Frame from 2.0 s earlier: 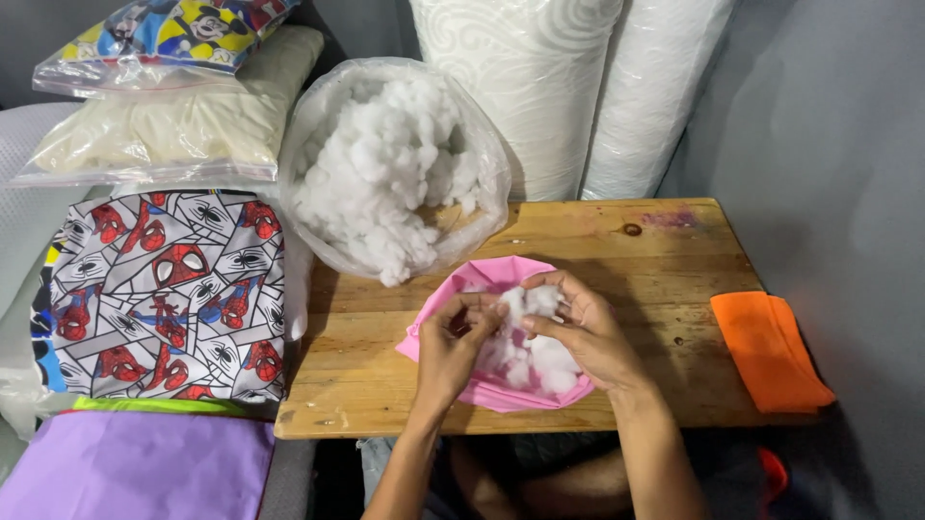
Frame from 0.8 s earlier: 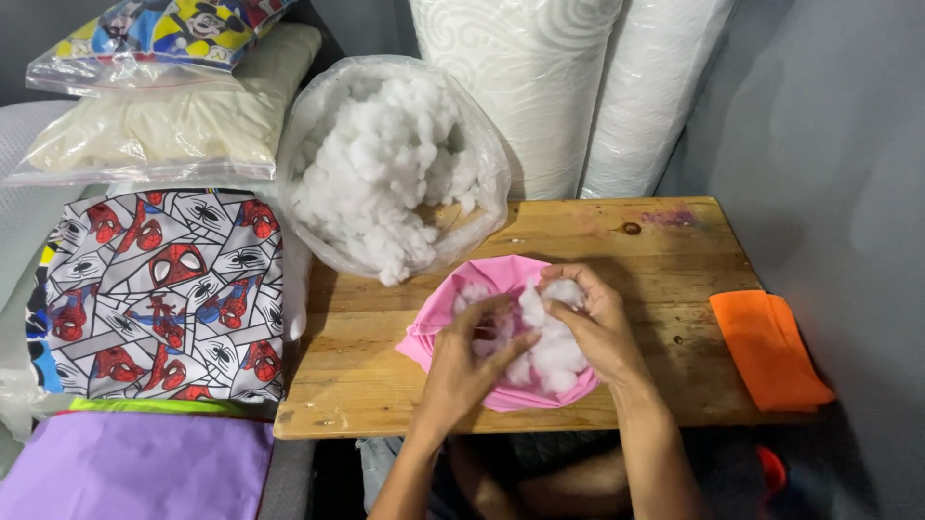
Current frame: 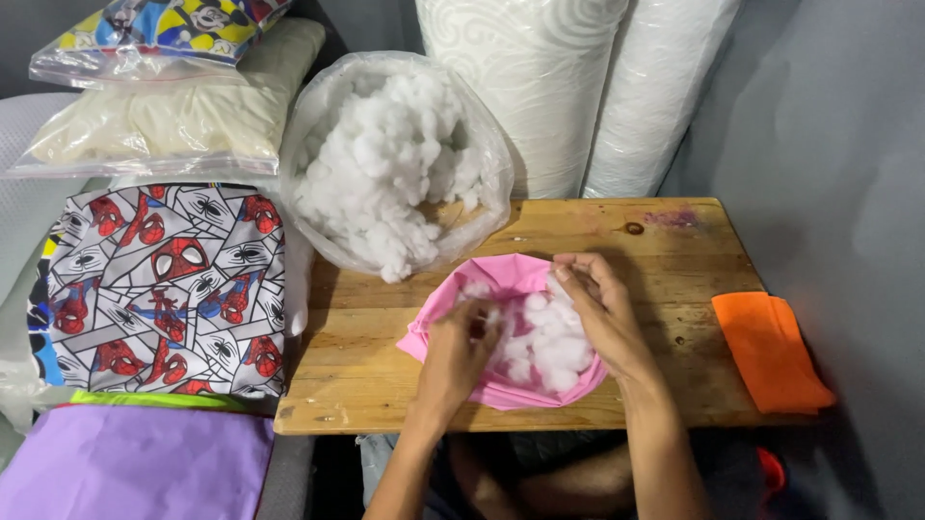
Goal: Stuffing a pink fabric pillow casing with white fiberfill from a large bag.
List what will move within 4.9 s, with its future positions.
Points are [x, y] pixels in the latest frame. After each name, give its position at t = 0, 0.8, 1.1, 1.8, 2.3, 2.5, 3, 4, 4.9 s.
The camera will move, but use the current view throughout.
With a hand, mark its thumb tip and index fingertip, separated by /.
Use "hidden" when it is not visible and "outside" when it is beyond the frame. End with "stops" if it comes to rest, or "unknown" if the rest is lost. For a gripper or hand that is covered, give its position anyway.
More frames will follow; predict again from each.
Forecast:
large clump of white fiberfill: hidden hidden hidden [415, 243] [415, 243] [402, 234] [408, 233] [604, 275] [624, 275]
left hand: [500, 329]/[495, 315] [410, 258]/[401, 242] [403, 184]/[362, 117] [372, 142]/[366, 123] [403, 223]/[377, 151] [381, 191]/[339, 141] [370, 199]/[341, 149] [515, 297]/[523, 285] [503, 313]/[504, 288]
right hand: [560, 276]/[557, 261] [609, 281]/[619, 269] [653, 306]/[670, 295] [628, 323]/[639, 314] [569, 265]/[583, 258] [375, 262]/[399, 205] [428, 254]/[414, 229] [571, 312]/[590, 264] [593, 309]/[616, 264]

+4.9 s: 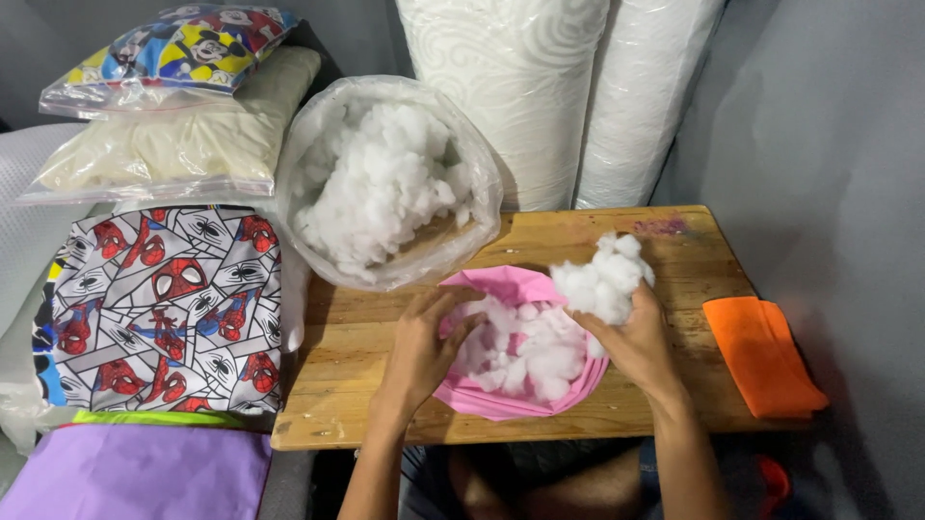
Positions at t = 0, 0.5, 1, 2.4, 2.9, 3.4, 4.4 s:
large clump of white fiberfill: [603, 280] [578, 281] [552, 298] [552, 300] [573, 293] [497, 293] [457, 313]
left hand: [483, 319]/[484, 294] [499, 347]/[504, 342] [490, 305]/[488, 290] [498, 309]/[491, 290] [501, 346]/[496, 300] [518, 288]/[482, 250] [456, 301]/[452, 299]
right hand: [574, 314]/[596, 270] [535, 321]/[561, 275] [522, 334]/[531, 289] [523, 347]/[531, 296] [540, 336]/[552, 281] [473, 371]/[505, 280] [533, 295]/[534, 284]

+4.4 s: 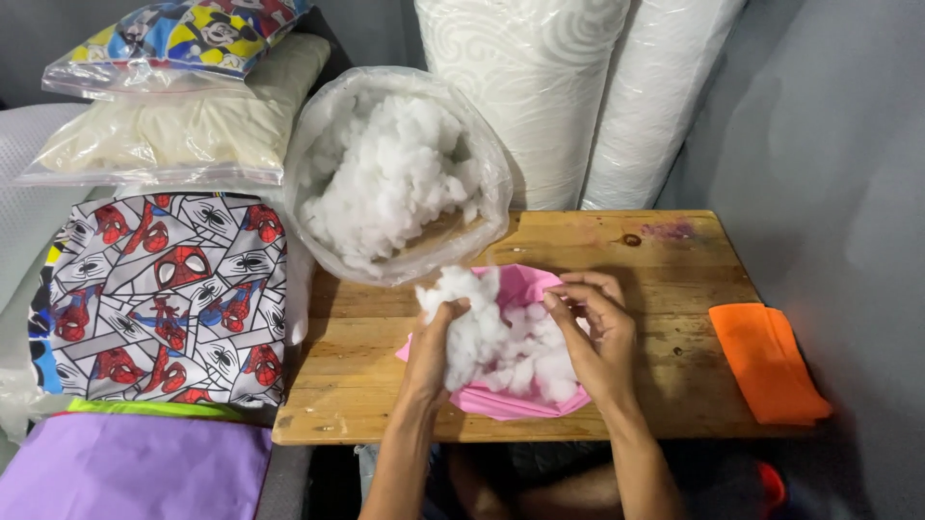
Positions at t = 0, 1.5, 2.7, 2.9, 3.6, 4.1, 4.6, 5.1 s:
large clump of white fiberfill: [467, 312] [476, 306] [481, 339] [449, 330] [470, 327] [467, 328] [476, 332] [446, 337]
left hand: [467, 301]/[462, 297] [488, 291]/[486, 298] [504, 317]/[491, 318] [463, 294]/[456, 306] [486, 319]/[482, 306] [491, 314]/[484, 338] [504, 325]/[501, 331] [459, 330]/[465, 323]
right hand: [547, 297]/[548, 285] [540, 301]/[554, 259] [537, 304]/[546, 285] [562, 292]/[583, 265] [563, 298]/[568, 281] [529, 318]/[541, 307] [507, 319]/[521, 313] [535, 303]/[551, 304]

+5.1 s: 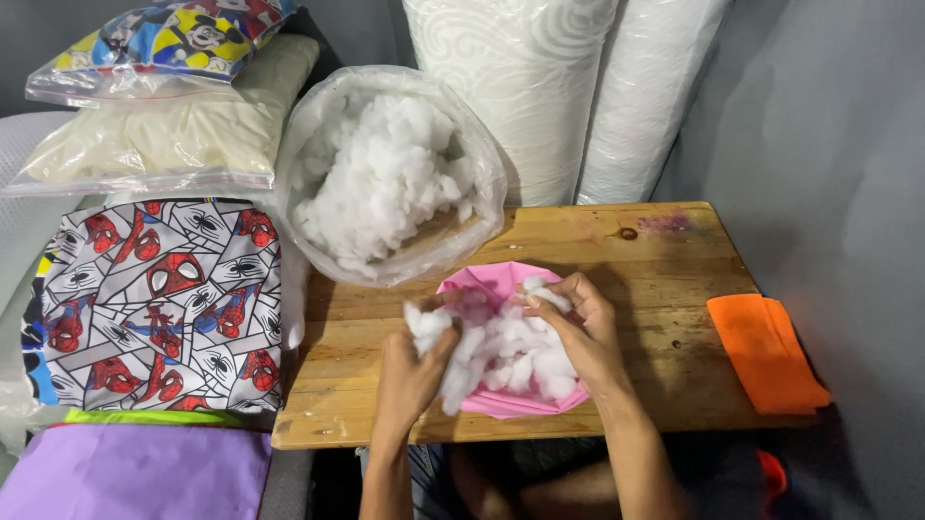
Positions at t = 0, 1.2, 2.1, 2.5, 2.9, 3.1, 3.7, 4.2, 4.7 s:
large clump of white fiberfill: [441, 338] [465, 332] [456, 333] [450, 339] [432, 332] [448, 327] [428, 321] [477, 332] [449, 325]
left hand: [454, 330]/[459, 323] [490, 327]/[457, 308] [478, 299]/[482, 297] [494, 330]/[484, 314] [474, 309]/[461, 297] [484, 304]/[474, 290] [471, 301]/[440, 283] [526, 343]/[507, 303] [483, 317]/[469, 308]
right hand: [529, 301]/[546, 301] [528, 305]/[532, 289] [472, 345]/[471, 304] [544, 294]/[548, 282] [585, 307]/[576, 283] [513, 334]/[518, 293] [521, 330]/[532, 309] [514, 324]/[524, 306] [541, 312]/[549, 300]

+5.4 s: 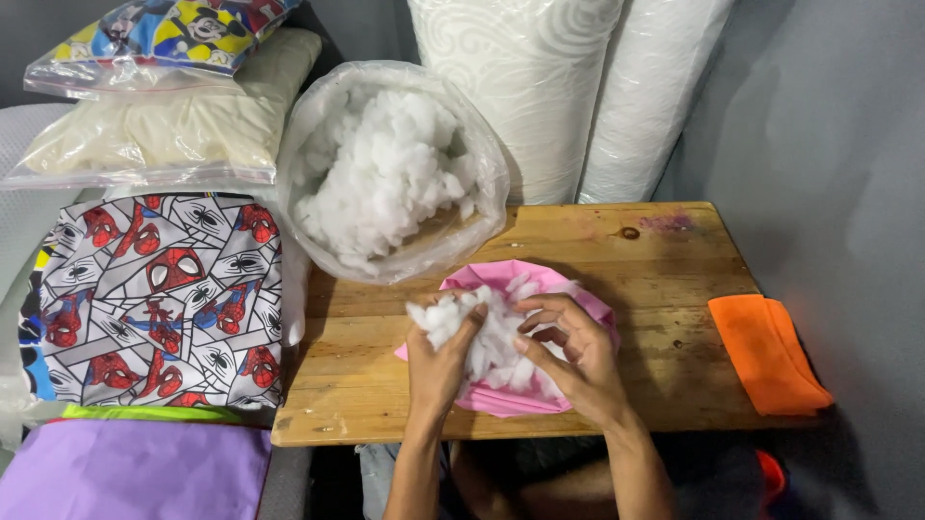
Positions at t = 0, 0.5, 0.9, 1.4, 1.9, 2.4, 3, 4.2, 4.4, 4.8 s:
large clump of white fiberfill: [455, 321] [424, 323] [468, 331] [467, 331] [428, 325] [453, 325] [474, 336] [396, 335] [410, 332] [436, 334]
left hand: [491, 301]/[471, 294] [451, 290]/[440, 294] [503, 301]/[498, 290] [505, 308]/[500, 297] [459, 287]/[452, 302] [498, 316]/[479, 291] [529, 347]/[510, 317] [427, 311]/[417, 304] [450, 320]/[439, 309] [474, 323]/[474, 325]
right hand: [511, 342]/[517, 304] [549, 314]/[557, 297] [507, 325]/[510, 288] [499, 334]/[511, 295] [541, 317]/[555, 296] [523, 323]/[525, 309] [548, 318]/[548, 306] [563, 307]/[567, 294] [535, 315]/[535, 289] [522, 322]/[521, 308]

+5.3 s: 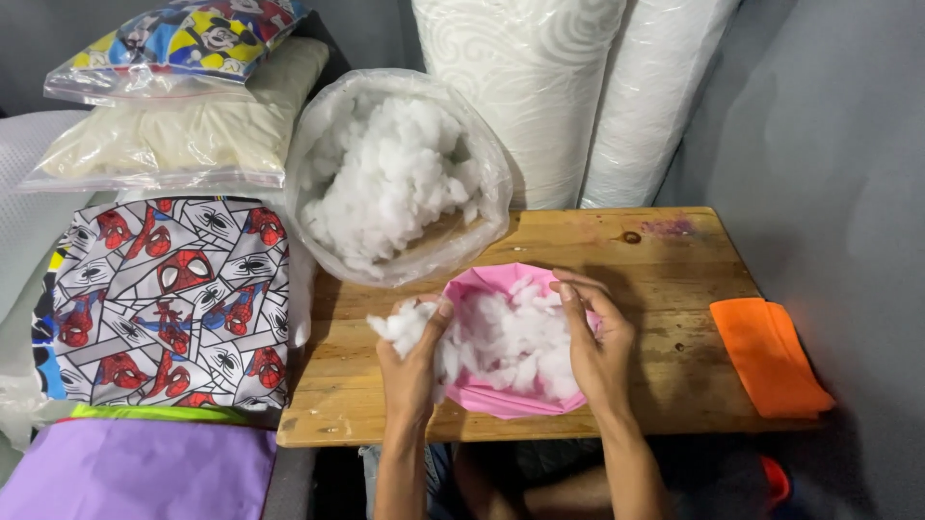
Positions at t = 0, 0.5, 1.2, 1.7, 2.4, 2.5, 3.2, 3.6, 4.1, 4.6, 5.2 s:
large clump of white fiberfill: [413, 331] [448, 326] [441, 325] [448, 328] [469, 341] [456, 341] [452, 348] [391, 342] [463, 327] [479, 344] [486, 334]
left hand: [459, 300]/[444, 310] [480, 307]/[472, 302] [457, 297]/[458, 302] [495, 327]/[484, 306] [507, 337]/[502, 336] [490, 339]/[478, 340] [495, 344]/[490, 344] [429, 317]/[437, 335] [478, 322]/[479, 304] [508, 361]/[487, 306] [519, 340]/[518, 324]
right hand: [564, 290]/[549, 287] [509, 356]/[516, 346] [496, 355]/[500, 337] [554, 325]/[563, 316] [543, 324]/[548, 313] [552, 322]/[558, 313] [497, 358]/[498, 318] [506, 327]/[503, 314] [501, 350]/[504, 308] [523, 342]/[526, 338] [544, 315]/[553, 309]

